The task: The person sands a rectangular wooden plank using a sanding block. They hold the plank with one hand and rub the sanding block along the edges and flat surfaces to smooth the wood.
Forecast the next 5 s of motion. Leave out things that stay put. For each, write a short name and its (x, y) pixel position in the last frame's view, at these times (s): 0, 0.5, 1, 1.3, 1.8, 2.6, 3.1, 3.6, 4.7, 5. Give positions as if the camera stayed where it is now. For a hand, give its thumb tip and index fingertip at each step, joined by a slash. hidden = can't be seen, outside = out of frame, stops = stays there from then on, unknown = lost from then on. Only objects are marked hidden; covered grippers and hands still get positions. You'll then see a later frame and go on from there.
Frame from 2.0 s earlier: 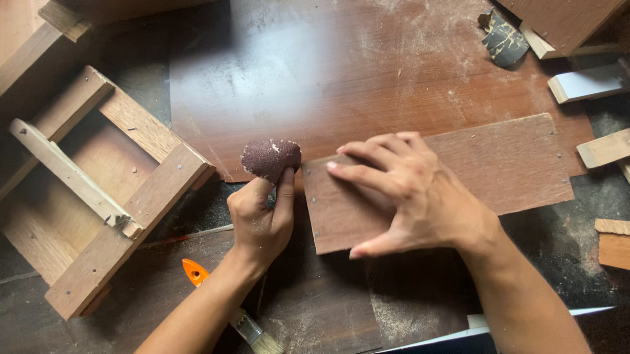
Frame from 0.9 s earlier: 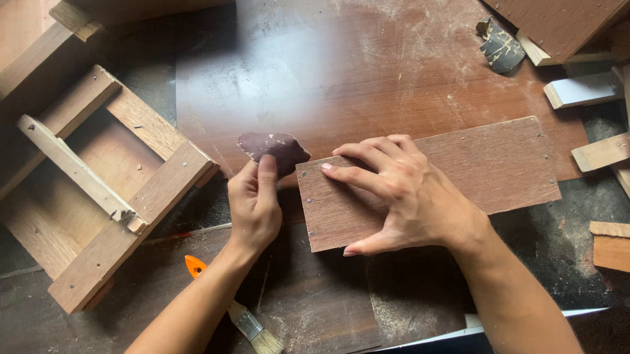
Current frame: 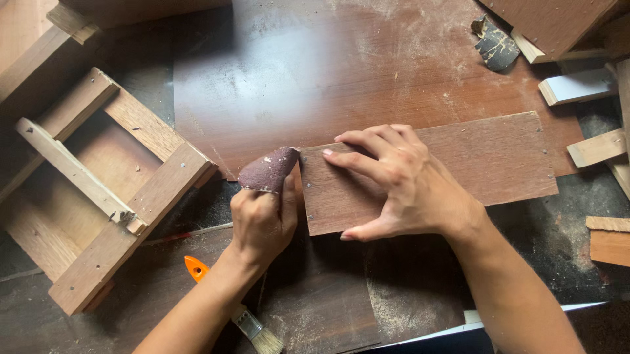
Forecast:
rectangular wooden plank with nails: (427, 173) (421, 184) (422, 182) (423, 185) (424, 183) (435, 183) (433, 184) (433, 184) (427, 197) (429, 188)
maroon sandpaper piece with white backing: (270, 170) (268, 160) (270, 165) (242, 151) (284, 159) (292, 153) (295, 161) (286, 159) (291, 146) (296, 154)
left hand: (288, 177)/(289, 172) (281, 166)/(285, 172) (281, 172)/(292, 162) (248, 155)/(263, 144) (297, 175)/(303, 170) (300, 175)/(309, 164) (303, 183)/(309, 168) (297, 182)/(300, 190) (296, 166)/(307, 170) (295, 171)/(318, 155)
right hand: (347, 248)/(329, 157) (345, 263)/(322, 174) (344, 259)/(324, 168) (351, 267)/(327, 170) (332, 240)/(328, 153) (332, 214)/(354, 156) (331, 217)/(357, 158) (332, 213)/(359, 158) (329, 235)/(351, 178) (331, 222)/(355, 165)

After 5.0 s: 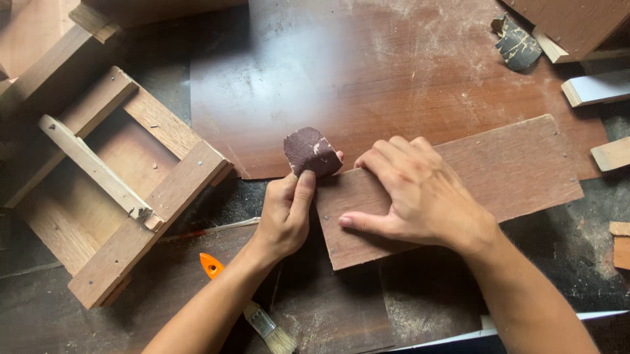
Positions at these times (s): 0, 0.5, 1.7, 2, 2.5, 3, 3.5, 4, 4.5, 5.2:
rectangular wooden plank with nails: (446, 191) (452, 189) (455, 192) (448, 201) (455, 181) (453, 186) (454, 185) (455, 187) (451, 195) (456, 182)
maroon sandpaper piece with white backing: (311, 153) (308, 156) (313, 163) (310, 159) (290, 151) (280, 151) (282, 150) (303, 156) (311, 157) (301, 154)
left hand: (310, 171)/(332, 155) (316, 179)/(317, 182) (317, 183)/(324, 172) (314, 178)/(321, 183) (288, 165)/(296, 191) (273, 154)/(292, 154) (300, 168)/(309, 147) (314, 178)/(317, 168) (319, 177)/(315, 187) (313, 175)/(314, 183)
right hand: (345, 222)/(370, 166) (345, 217)/(374, 162) (346, 209)/(377, 163) (339, 225)/(371, 178) (344, 201)/(379, 152) (346, 206)/(379, 155) (345, 206)/(380, 157) (346, 208)/(379, 157) (345, 221)/(374, 166) (338, 250)/(349, 143)

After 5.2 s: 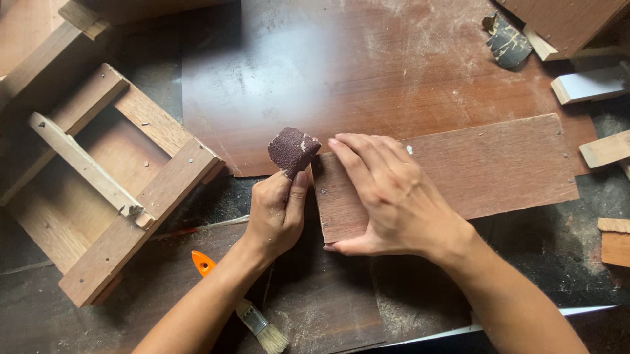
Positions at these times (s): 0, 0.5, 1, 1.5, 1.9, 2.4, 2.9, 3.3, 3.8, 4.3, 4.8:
maroon sandpaper piece with white backing: (293, 151) (294, 155) (275, 144) (303, 148) (324, 166) (336, 180) (308, 159) (337, 171) (332, 158) (336, 174) (318, 222)
left hand: (305, 172)/(306, 180) (306, 179)/(312, 182) (285, 162)/(298, 144) (307, 174)/(312, 158) (308, 180)/(317, 161) (324, 194)/(333, 170) (310, 176)/(315, 156) (321, 209)/(328, 165) (349, 240)/(278, 120) (343, 245)/(323, 152) (337, 237)/(327, 154)
right hand: (330, 247)/(339, 141) (327, 244)/(341, 143) (333, 256)/(338, 154) (333, 258)/(340, 155) (334, 237)/(344, 137) (332, 229)/(347, 130) (331, 245)/(348, 134) (328, 218)/(331, 141) (367, 174)/(360, 164) (356, 197)/(334, 167) (328, 230)/(311, 226)

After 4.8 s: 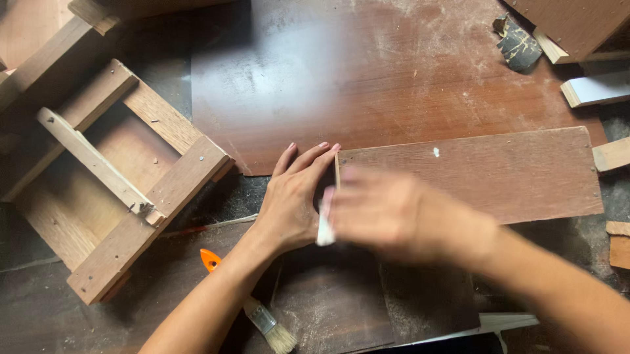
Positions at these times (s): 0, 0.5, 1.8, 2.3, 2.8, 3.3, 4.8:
rectangular wooden plank with nails: (468, 183) (464, 191) (379, 95) (351, 106) (335, 134) (332, 132) (337, 133)
maroon sandpaper piece with white backing: (329, 220) (335, 174) (406, 199) (408, 194) (409, 195) (407, 220) (395, 236)
left hand: (345, 236)/(338, 153) (347, 246)/(332, 159) (364, 224)/(324, 210) (356, 243)/(337, 230) (333, 256)/(329, 236) (347, 212)/(379, 187) (349, 224)/(380, 192)
right hand: (339, 228)/(322, 224) (362, 184)/(346, 171) (387, 202)/(401, 166) (389, 192)/(404, 180) (392, 190)/(405, 182) (412, 214)/(422, 206) (397, 236)/(404, 250)

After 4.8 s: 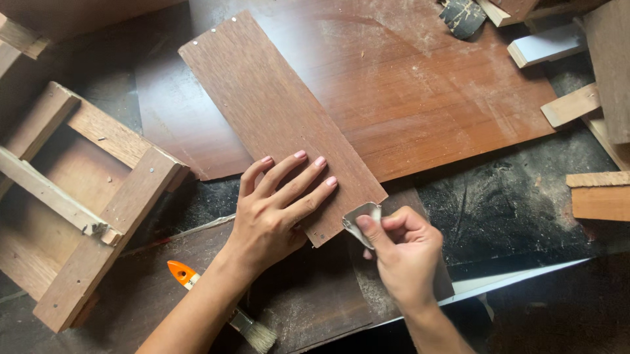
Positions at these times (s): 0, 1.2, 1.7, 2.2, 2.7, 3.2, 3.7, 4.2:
maroon sandpaper piece with white backing: (362, 222) (377, 211) (368, 219) (346, 236) (383, 214) (365, 221) (367, 222) (361, 226)
right hand: (363, 222)/(372, 235) (377, 212)/(385, 226) (362, 216)/(369, 228) (346, 230)/(354, 243) (377, 210)/(385, 224) (368, 218)/(377, 233) (366, 216)/(372, 229) (362, 223)/(369, 234)

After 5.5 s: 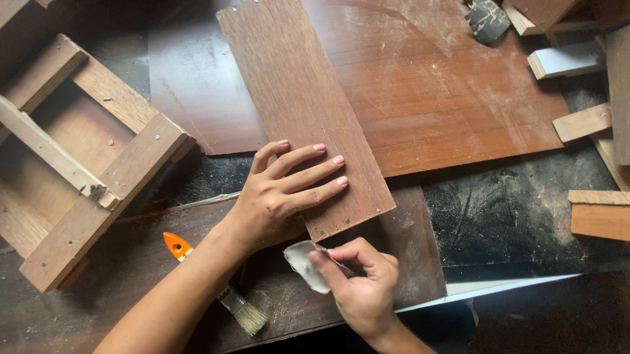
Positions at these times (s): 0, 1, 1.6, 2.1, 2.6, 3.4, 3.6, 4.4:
maroon sandpaper piece with white backing: (310, 265) (334, 243) (380, 221) (376, 217) (388, 217) (309, 255) (346, 236) (328, 246)
right hand: (316, 258)/(325, 260) (344, 231)/(351, 242) (380, 214)/(382, 228) (373, 217)/(376, 231) (393, 212)/(398, 226) (318, 247)/(324, 253) (355, 226)/(360, 239) (342, 228)/(349, 244)

